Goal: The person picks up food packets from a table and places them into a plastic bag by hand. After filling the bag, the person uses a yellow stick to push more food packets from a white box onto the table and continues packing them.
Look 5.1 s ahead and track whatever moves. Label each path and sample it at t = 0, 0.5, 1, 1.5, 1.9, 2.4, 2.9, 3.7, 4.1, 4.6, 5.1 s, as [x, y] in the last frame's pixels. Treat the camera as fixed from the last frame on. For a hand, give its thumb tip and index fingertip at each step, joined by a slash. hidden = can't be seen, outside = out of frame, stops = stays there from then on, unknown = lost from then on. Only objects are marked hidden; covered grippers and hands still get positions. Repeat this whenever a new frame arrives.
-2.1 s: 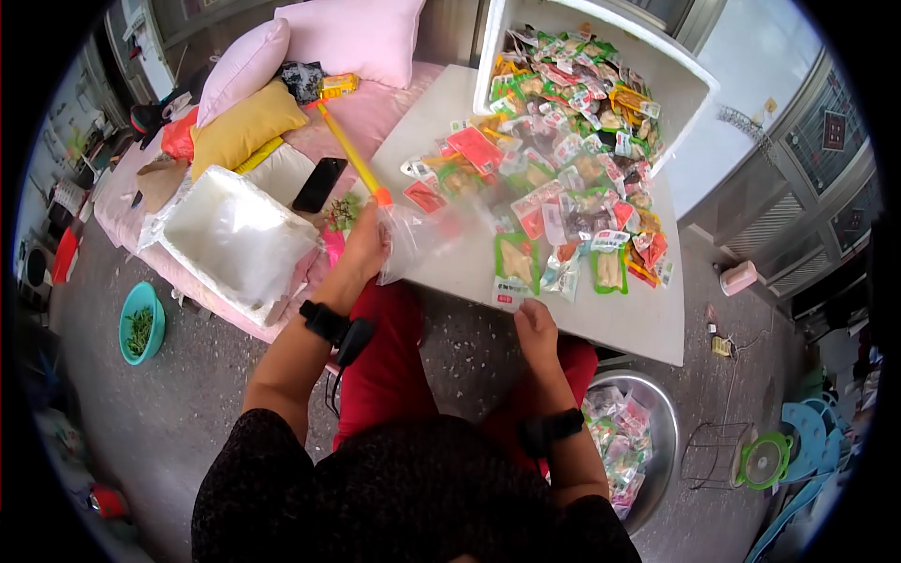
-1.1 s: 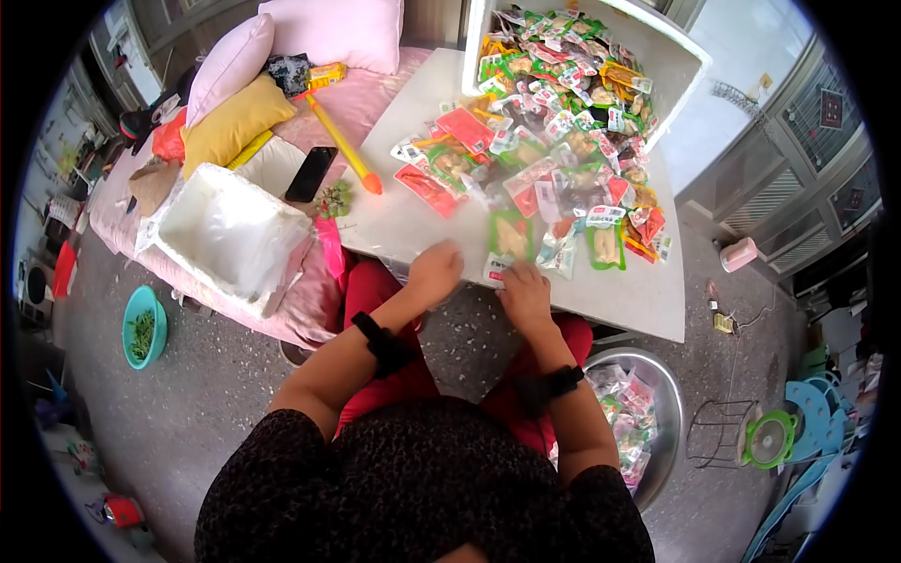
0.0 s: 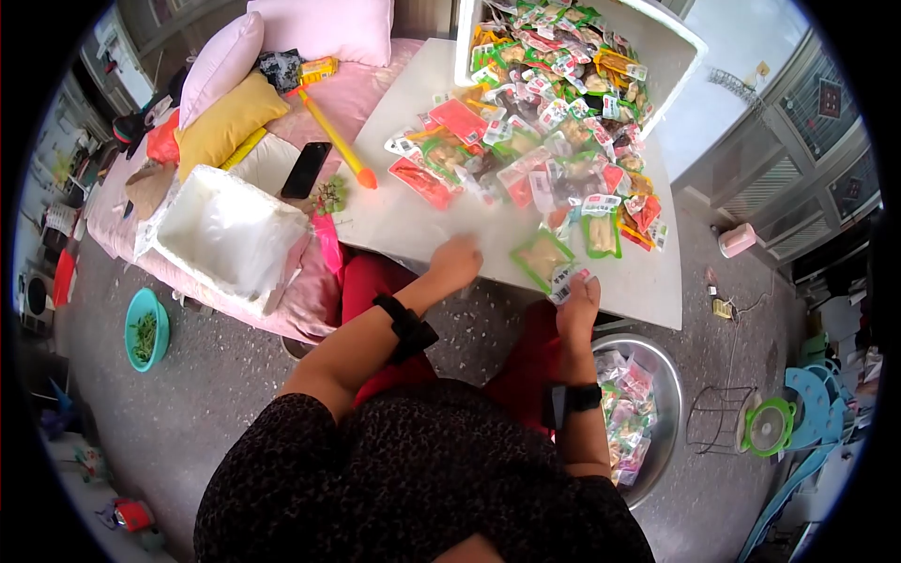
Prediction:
clear plastic zip bag: [436, 229] [457, 231] [464, 235] [464, 228] [471, 224] [472, 227] [471, 231] stops
green snack packet: [549, 265] [521, 275] [495, 259] [478, 231] [475, 226] stops
green snack packet: [601, 228] [601, 228] [601, 228] [601, 228] [602, 226] [599, 231] [554, 261] [554, 282] [541, 278] [535, 269] [499, 266]
left hand: [475, 252]/[473, 244] [488, 256]/[486, 252] [494, 266]/[491, 260] [501, 274]/[499, 268] [494, 275]/[492, 272] [497, 277]/[492, 273] [529, 272]/[531, 262] [498, 288]/[488, 279] [495, 273]/[491, 272] [496, 266]/[491, 266] [499, 281]/[495, 280]
right hand: [577, 276]/[572, 272] [551, 277]/[544, 266] [529, 273]/[528, 282] [511, 253]/[506, 256] [598, 239]/[616, 231] [605, 245]/[613, 243] [546, 284]/[550, 268] [574, 298]/[574, 284] [562, 294]/[562, 279] [548, 282]/[551, 269] [527, 281]/[523, 283]

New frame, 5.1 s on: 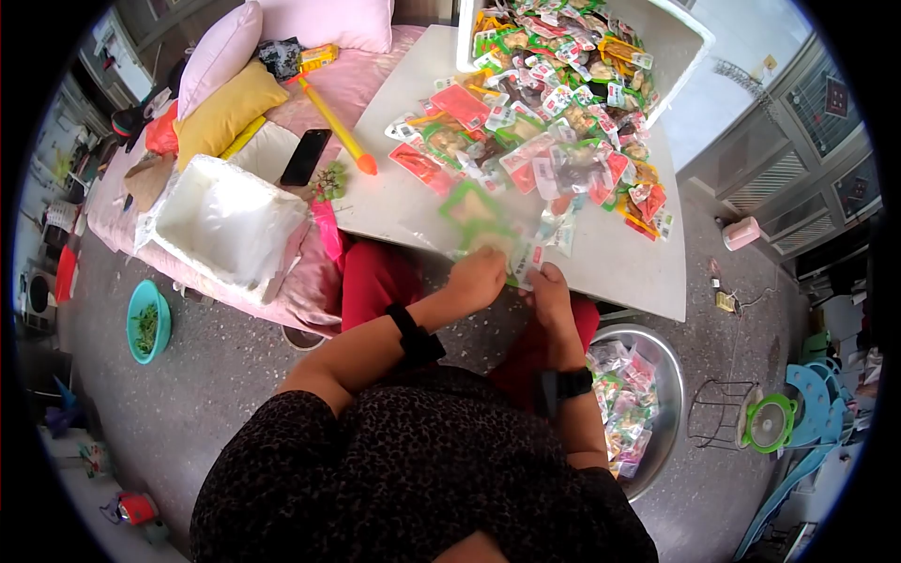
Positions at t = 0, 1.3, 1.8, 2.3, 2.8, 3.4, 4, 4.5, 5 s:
green snack packet: [501, 253] [460, 226] [462, 237] [462, 237] [462, 237] [444, 232] [455, 228] stops
green snack packet: [517, 127] [517, 127] [517, 127] [522, 122] [523, 121] [548, 255] [546, 281] [538, 272] [511, 248]
left hand: [501, 269]/[497, 267] [503, 273]/[503, 241] [472, 145]/[473, 137] [498, 125]/[497, 123] [493, 112]/[494, 103] [492, 242]/[492, 235] [498, 258]/[492, 259] [492, 255]/[494, 253] [497, 269]/[496, 263]
right hand: [530, 269]/[525, 271] [535, 242]/[535, 231] [560, 243]/[564, 234] [560, 244]/[565, 235] [562, 244]/[569, 235] [565, 269]/[564, 254] [564, 294]/[565, 289] [559, 284]/[559, 279] [528, 256]/[526, 250]

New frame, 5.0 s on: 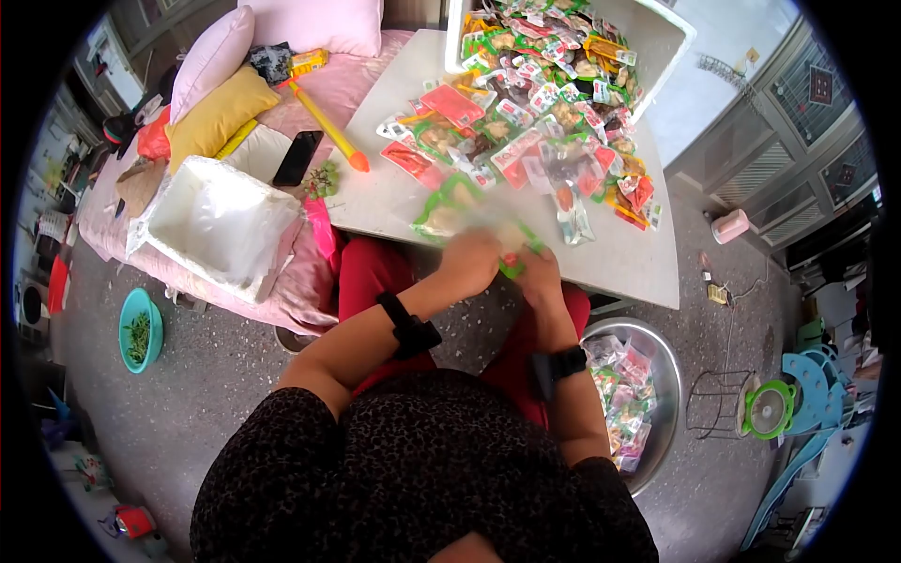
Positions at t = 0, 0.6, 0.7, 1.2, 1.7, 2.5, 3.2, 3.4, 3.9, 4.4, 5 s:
clear plastic zip bag: [465, 218] [463, 222] [466, 224] [486, 227] [492, 287] [610, 383] [586, 386] [586, 386] hidden hidden hidden
green snack packet: [504, 236] [477, 217] [477, 220] hidden hidden hidden hidden hidden hidden hidden hidden
left hand: [491, 259]/[489, 252] [485, 276]/[488, 264] [481, 281]/[484, 269] [474, 236]/[475, 232] [495, 256]/[499, 254] [450, 298]/[449, 300] [439, 300]/[439, 302] [441, 298]/[440, 300] [320, 228]/[319, 224] [241, 234]/[238, 236] [239, 236]/[237, 236]
right hand: [521, 245]/[519, 240] [516, 247]/[513, 239] [527, 243]/[529, 231] [532, 229]/[530, 226] [550, 297]/[548, 285] [640, 396]/[640, 398] [585, 433]/[585, 429] [600, 396]/[601, 394] [543, 313]/[544, 306] [532, 313]/[531, 307] [529, 311]/[529, 304]

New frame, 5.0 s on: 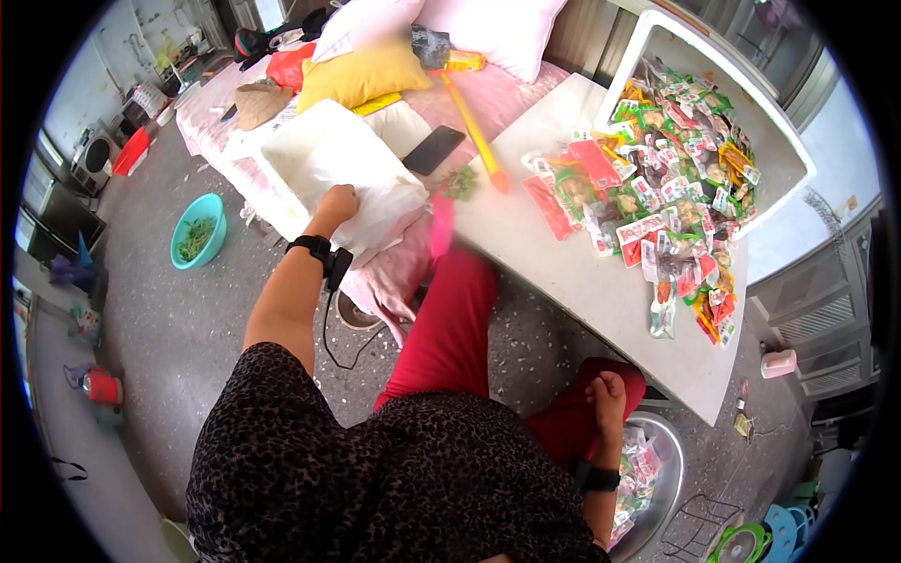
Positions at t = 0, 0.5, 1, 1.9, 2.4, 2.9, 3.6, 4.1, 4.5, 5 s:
clear plastic zip bag: [359, 197] [382, 198] [573, 340] [582, 281] [581, 274] [562, 255] [560, 259] [570, 265] [569, 262] [573, 269]
clear packet of dark meat: [680, 263] [680, 263] [680, 263] [680, 263] [680, 263] [679, 259] [670, 302] [642, 319] [616, 313] [608, 311]
left hand: [355, 197]/[351, 196] [377, 175]/[372, 180] [586, 312]/[597, 316] [589, 307]/[582, 293] [579, 282]/[579, 274] [580, 289]/[583, 274] [593, 296]/[589, 289] [600, 303]/[598, 297] [600, 304]/[601, 300] [607, 310]/[611, 307]
right hand: [597, 380]/[599, 374] [601, 378]/[602, 372] [604, 349]/[588, 328] [597, 286]/[595, 287] [601, 288]/[603, 283] [644, 273]/[657, 257] [696, 320]/[697, 310] [666, 337]/[666, 325] [641, 329]/[638, 324] [632, 324]/[629, 319]

